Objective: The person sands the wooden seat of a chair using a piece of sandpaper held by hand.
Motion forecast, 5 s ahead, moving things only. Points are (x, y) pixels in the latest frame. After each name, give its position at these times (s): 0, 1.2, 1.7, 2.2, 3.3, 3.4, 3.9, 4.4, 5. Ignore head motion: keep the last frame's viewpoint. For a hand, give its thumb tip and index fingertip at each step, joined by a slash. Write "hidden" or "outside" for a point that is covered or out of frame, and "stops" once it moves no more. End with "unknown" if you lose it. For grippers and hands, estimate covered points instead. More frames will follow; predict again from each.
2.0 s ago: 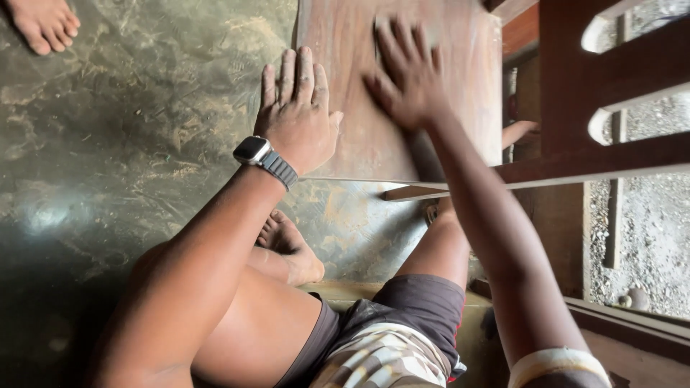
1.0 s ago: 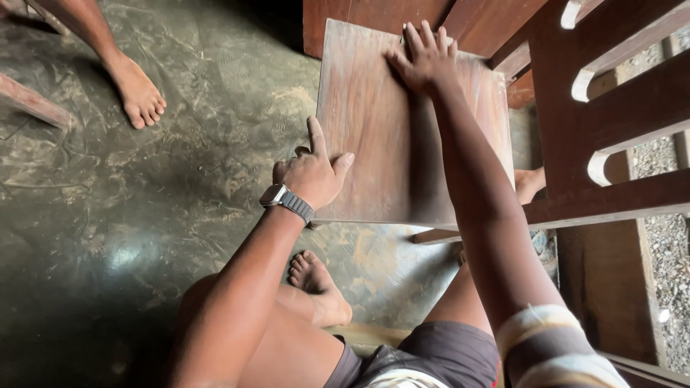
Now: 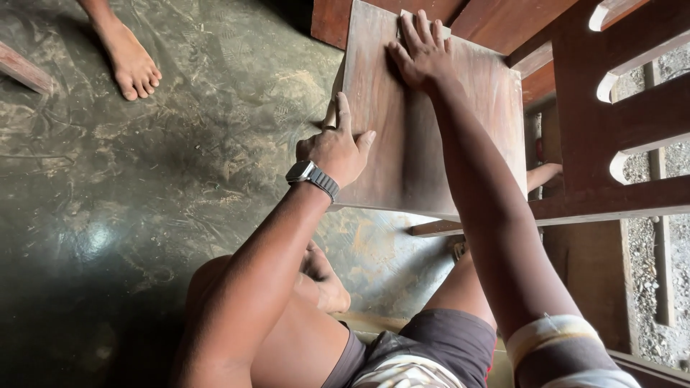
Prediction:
small piece of sandpaper: (424, 30) (404, 83) (409, 175) (393, 63) (369, 36) (367, 34) (368, 181) (374, 190) (382, 201)
left hand: (370, 132)/(338, 91) (348, 132)/(346, 96) (342, 128)/(348, 97) (325, 143)/(344, 129) (319, 151)/(323, 153) (316, 157)/(317, 158) (325, 159)/(320, 162) (326, 166)/(319, 172) (294, 136)/(304, 139)
right hand: (391, 44)/(405, 16) (379, 103)/(385, 69) (384, 213)/(391, 158) (361, 96)/(372, 60) (322, 21)/(337, 15) (336, 51)/(352, 20) (342, 213)/(347, 169) (335, 59)/(351, 37) (326, 250)/(361, 188)

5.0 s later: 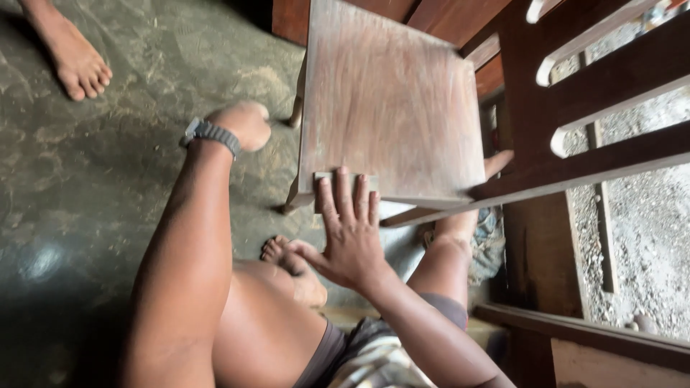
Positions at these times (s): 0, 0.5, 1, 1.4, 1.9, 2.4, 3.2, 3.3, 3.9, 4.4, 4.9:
small piece of sandpaper: (345, 192) outside (360, 136) (358, 115) (352, 141) (346, 169) (345, 59) (361, 103) (373, 48) (374, 87) (397, 96)
left hand: (250, 130)/(262, 134) (249, 131)/(259, 121) (283, 131)/(281, 133) (287, 126)/(282, 124) (272, 128)/(281, 132) (274, 124)/(284, 125) (297, 118)/(278, 127) (303, 115)/(283, 124) (289, 141)/(284, 132) (298, 118)/(281, 129) (306, 110)/(280, 120)
right hand: (290, 247)/(323, 180) (270, 28)/outside (328, 179)/(329, 130) (319, 164)/(330, 112) unknown

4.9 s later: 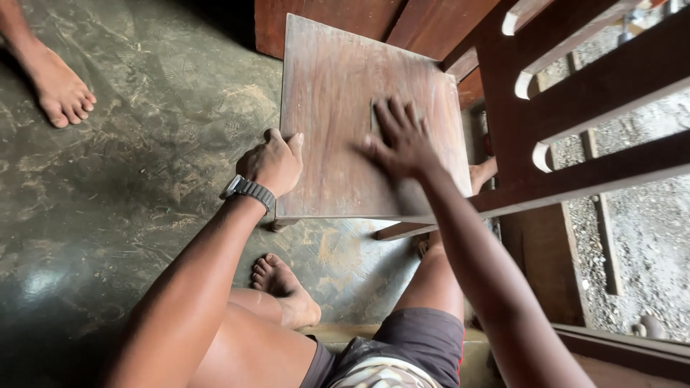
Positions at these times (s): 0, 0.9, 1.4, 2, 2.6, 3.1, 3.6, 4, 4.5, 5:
small piece of sandpaper: (396, 116) (418, 208) (410, 74) (427, 196) (435, 74) (435, 78) (432, 140) (428, 47) (438, 176) (430, 51)
left hand: (303, 135)/(278, 145) (299, 132)/(273, 141) (299, 136)/(277, 150) (308, 138)/(284, 148) (319, 137)/(291, 150) (321, 126)/(301, 142) (332, 124)/(308, 130) (333, 124)/(309, 130) (342, 122)/(319, 137) (335, 130)/(308, 129)
right hand: (360, 144)/(375, 101) (379, 251)/(401, 192) (372, 88)/(398, 58) (388, 238)/(415, 177) (398, 94)/(422, 58) (402, 101)/(424, 66) (407, 170)/(422, 121) (393, 61)/(421, 35) (418, 213)/(427, 158) (397, 68)/(423, 44)

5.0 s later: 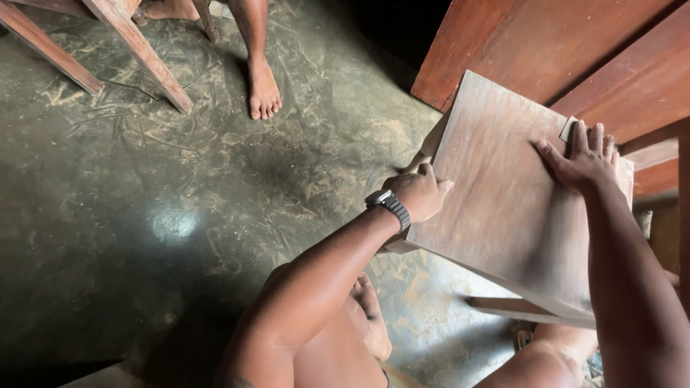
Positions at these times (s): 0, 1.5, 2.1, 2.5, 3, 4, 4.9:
small piece of sandpaper: (583, 135) (543, 136) (507, 274) (519, 120) (519, 227) (550, 199) (556, 159)
left hand: (451, 182)/(425, 174) (429, 181)/(408, 187) (431, 192)/(408, 194) (428, 196)/(401, 182) (447, 199)/(411, 199) (438, 212)/(411, 166) (438, 213)/(410, 167)
right hand: (538, 142)/(577, 126) (493, 143)/(538, 117) (463, 304)/(495, 246) (464, 133)/(508, 103) (461, 258)/(509, 208) (500, 199)/(540, 172) (502, 159)/(548, 139)

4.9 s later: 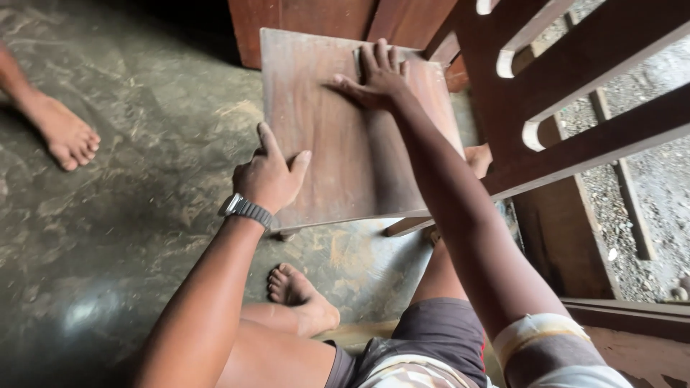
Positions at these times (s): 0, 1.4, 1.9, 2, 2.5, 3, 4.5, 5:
small piece of sandpaper: (377, 60) (356, 88) (390, 186) (372, 151) (345, 58) (392, 188) (368, 92) (363, 54)
left hand: (305, 155)/(259, 125) (319, 147)/(277, 109) (322, 137)/(283, 109) (322, 137)/(283, 112) (312, 130)/(283, 109) (315, 132)/(291, 115) (313, 128)/(285, 96) (302, 125)/(286, 97)
right hand: (333, 79)/(366, 45) (328, 117)/(350, 67) (376, 232)/(379, 169) (359, 194)/(361, 135) (313, 79)/(328, 43) (386, 222)/(375, 172) (346, 117)/(359, 79) (331, 73)/(356, 41)

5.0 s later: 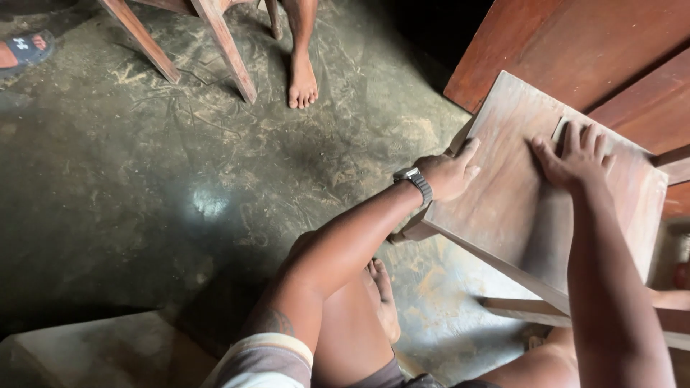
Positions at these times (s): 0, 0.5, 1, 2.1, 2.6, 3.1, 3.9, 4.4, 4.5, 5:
small piece of sandpaper: (578, 136) (558, 263) (593, 135) (591, 165) (587, 172) (588, 177) (580, 254) (637, 139) (635, 141) (562, 255)
left hand: (477, 168)/(475, 138) (478, 167)/(477, 139) (470, 158)/(470, 130) (483, 169)/(479, 139) (489, 157)/(486, 130) (495, 156)/(492, 128) (503, 177)/(503, 149) (476, 176)/(474, 148) (475, 178)/(472, 148) (485, 181)/(471, 145)
right hand: (533, 137)/(575, 121) (537, 274)/(552, 243) (555, 133)/(592, 120) (556, 173)/(584, 159) (544, 187)/(583, 160) (551, 193)/(585, 161) (531, 269)/(575, 233) (571, 142)/(626, 123) (573, 135)/(630, 121) (494, 276)/(558, 232)

